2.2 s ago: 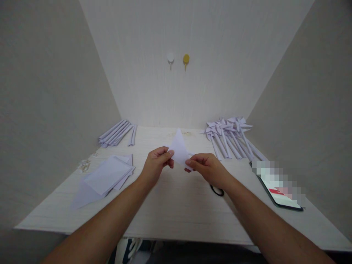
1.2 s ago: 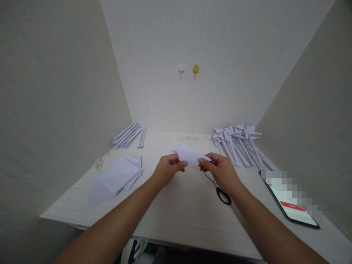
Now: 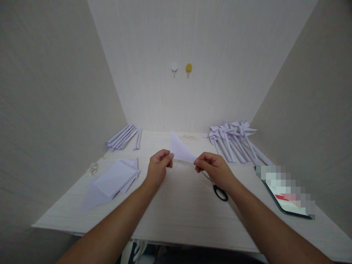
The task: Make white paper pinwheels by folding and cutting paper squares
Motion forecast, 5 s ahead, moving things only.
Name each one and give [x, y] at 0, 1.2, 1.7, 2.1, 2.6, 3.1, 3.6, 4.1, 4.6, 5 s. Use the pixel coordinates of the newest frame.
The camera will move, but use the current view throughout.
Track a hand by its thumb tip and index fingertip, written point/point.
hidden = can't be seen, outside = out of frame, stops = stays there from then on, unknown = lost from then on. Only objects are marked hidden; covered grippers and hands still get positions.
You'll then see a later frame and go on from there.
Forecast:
folded white paper: [180, 150] [185, 167] [185, 169] [186, 159] [185, 156] [182, 157] [181, 156] [185, 157] [187, 157] [190, 155]
left hand: [175, 154]/[172, 160] [179, 160]/[176, 166] [180, 160]/[178, 166] [187, 168]/[187, 167] [185, 166]/[182, 171] [185, 166]/[179, 171] [185, 165]/[178, 171] [188, 167]/[181, 173] [189, 167]/[183, 172] [189, 168]/[185, 171]
right hand: [194, 161]/[197, 167] [190, 167]/[195, 172] [192, 161]/[196, 169] [195, 156]/[196, 165] [201, 152]/[201, 156] [199, 154]/[197, 156] [199, 154]/[198, 156] [190, 166]/[190, 166] stops

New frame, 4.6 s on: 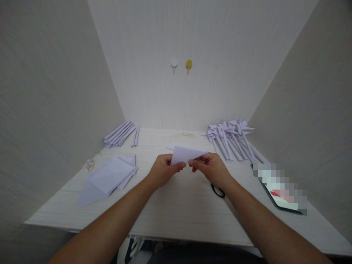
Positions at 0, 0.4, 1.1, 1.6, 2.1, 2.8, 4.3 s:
folded white paper: [185, 154] [188, 152] [192, 149] [195, 147] [188, 148] [158, 203] hidden
left hand: [186, 164]/[181, 169] [187, 164]/[182, 168] [185, 162]/[181, 168] [185, 161]/[183, 165] [176, 155]/[174, 160] [121, 195]/[120, 208] unknown
right hand: [187, 163]/[188, 163] [188, 161]/[190, 164] [190, 159]/[192, 163] [192, 156]/[193, 161] [196, 153]/[199, 157] [166, 227]/[175, 230] unknown

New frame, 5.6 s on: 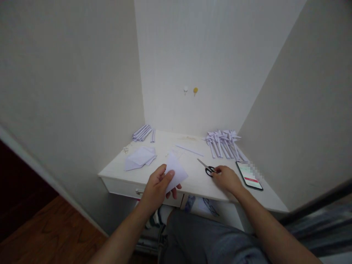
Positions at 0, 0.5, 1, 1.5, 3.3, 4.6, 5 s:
folded white paper: [175, 169] [160, 163] [162, 157] [171, 150] [169, 149] [180, 148] [180, 149]
black-handled scissors: [207, 167] [204, 174] [205, 173] [202, 149] [205, 182] stops
left hand: [176, 170]/[173, 177] [167, 168]/[164, 169] [169, 161]/[168, 165] [176, 156]/[176, 160] [175, 159]/[175, 159] [185, 156]/[185, 161] [186, 156]/[185, 162]
right hand: [212, 172]/[212, 173] [212, 177]/[213, 179] [208, 176]/[209, 178] [184, 159]/[185, 157] [191, 203]/[193, 197] [190, 206]/[204, 203] [196, 208]/[202, 206]

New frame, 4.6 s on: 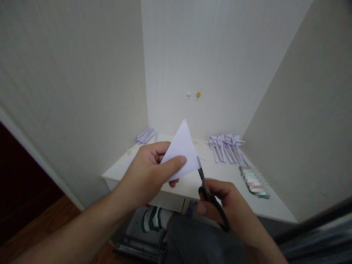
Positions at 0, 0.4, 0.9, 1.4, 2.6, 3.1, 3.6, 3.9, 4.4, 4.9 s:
folded white paper: [183, 152] [182, 152] [183, 152] [181, 153] [182, 162] [181, 166] [182, 169] stops
left hand: [188, 160]/[187, 165] [189, 160]/[187, 165] [189, 160]/[187, 166] [187, 159]/[184, 166] [189, 166]/[188, 170] [188, 164]/[187, 171] [189, 166]/[187, 174] stops
right hand: [192, 210]/[206, 208] [197, 212]/[204, 211] [196, 211]/[209, 210] [192, 207]/[204, 211] [189, 202]/[199, 207] [188, 203]/[199, 206] [186, 205]/[199, 205] [185, 205]/[197, 204] [187, 205]/[195, 203] [188, 199]/[196, 206]

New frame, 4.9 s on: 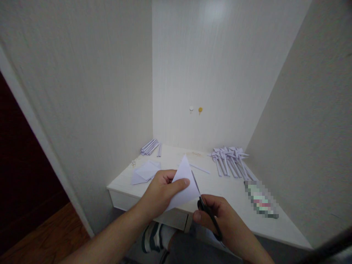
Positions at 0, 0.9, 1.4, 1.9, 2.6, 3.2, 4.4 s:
folded white paper: [184, 183] [186, 188] [186, 190] [185, 192] [184, 196] [182, 198] [181, 198]
left hand: [193, 181]/[189, 188] [193, 183]/[190, 190] [195, 186]/[192, 195] [191, 177]/[183, 190] [189, 177]/[179, 189] [190, 177]/[184, 188] [190, 179]/[183, 190]
right hand: [190, 213]/[198, 221] [188, 216]/[200, 221] [186, 215]/[193, 217] [186, 213]/[192, 216] [186, 213]/[196, 221] [183, 213]/[189, 217] [183, 205]/[190, 214]

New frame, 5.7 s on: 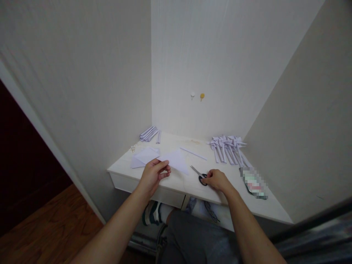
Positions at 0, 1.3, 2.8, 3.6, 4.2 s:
folded white paper: [175, 160] [176, 172] [174, 174] [179, 177] [178, 174]
left hand: [170, 162]/[166, 165] [171, 174]/[169, 175] [175, 169]/[171, 169] [178, 179]/[178, 173] [184, 184]/[183, 177]
right hand: [202, 180]/[207, 180] [186, 172]/[183, 176] [185, 185]/[186, 161] [189, 194]/[179, 189] [188, 191]/[181, 190]

